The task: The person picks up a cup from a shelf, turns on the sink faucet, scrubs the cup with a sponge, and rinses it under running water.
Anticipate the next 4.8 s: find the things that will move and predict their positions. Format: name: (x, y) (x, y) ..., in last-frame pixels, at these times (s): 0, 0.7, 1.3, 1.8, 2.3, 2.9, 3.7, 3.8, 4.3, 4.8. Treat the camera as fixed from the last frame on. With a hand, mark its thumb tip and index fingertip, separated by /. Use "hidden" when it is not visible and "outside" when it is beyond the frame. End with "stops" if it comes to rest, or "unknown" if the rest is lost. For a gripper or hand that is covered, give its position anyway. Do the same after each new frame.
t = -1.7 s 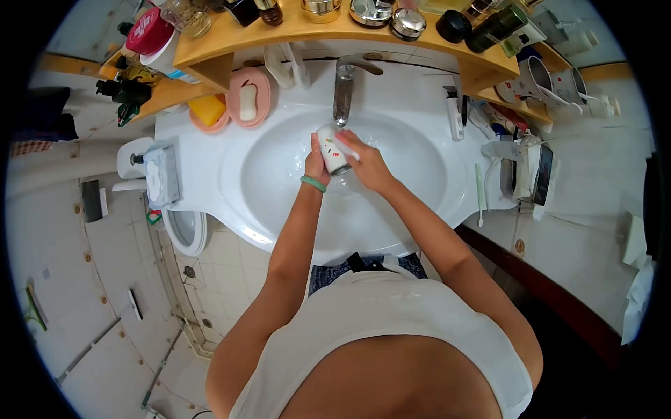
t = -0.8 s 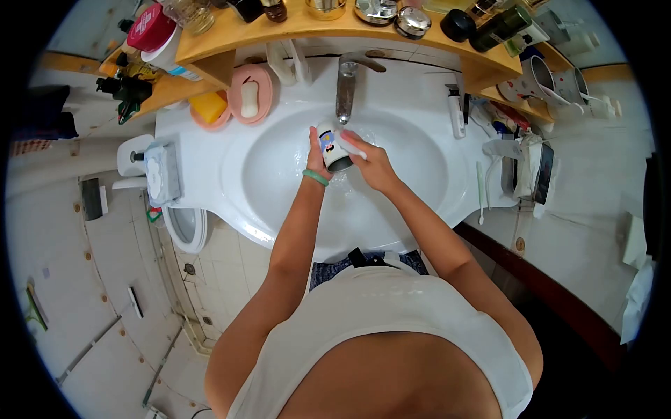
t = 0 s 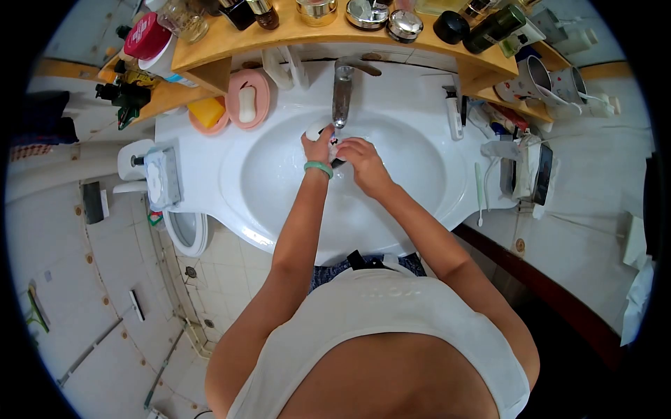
white cartoon-printed cup: (326, 145) (324, 141) (329, 141) (335, 145) (334, 153) (335, 148) (340, 151) (341, 150) (335, 150) (339, 155)
white toothbrush: (342, 147) (347, 147) (358, 147) (355, 173) hidden hidden (361, 141) (361, 141) hidden hidden
left hand: (332, 126)/(318, 126) (329, 123)/(322, 124) (319, 128)/(323, 126) (314, 136)/(327, 130) (348, 153)/(337, 135) (345, 163)/(337, 135) (346, 164)/(335, 134) (346, 162)/(336, 133) (350, 155)/(339, 139) (349, 166)/(347, 144)
right hand: (353, 158)/(341, 152) (355, 147)/(347, 142) (358, 146)/(353, 140) (360, 153)/(355, 146) (353, 162)/(336, 147) (348, 153)/(333, 137) (354, 141)/(348, 129) (357, 143)/(351, 130) (350, 164)/(336, 144) (354, 164)/(335, 151)

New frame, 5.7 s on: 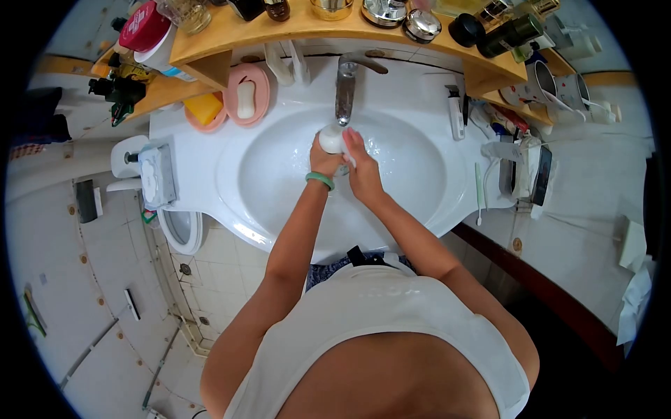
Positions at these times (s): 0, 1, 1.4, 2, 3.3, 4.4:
white cartoon-printed cup: (333, 145) (332, 146) (333, 141) (335, 140) (341, 157) (335, 159)
white toothbrush: (348, 157) hidden hidden (358, 147) (349, 151) (349, 145)
left hand: (351, 153)/(334, 132) (350, 152)/(338, 136) (339, 154)/(327, 132) (343, 155)/(328, 128) (325, 145)/(339, 142) (320, 137)/(338, 138)
right hand: (348, 156)/(346, 132) (344, 158)/(333, 139) (346, 162)/(332, 141) (352, 146)/(351, 136) (340, 163)/(339, 146) (344, 154)/(340, 142)

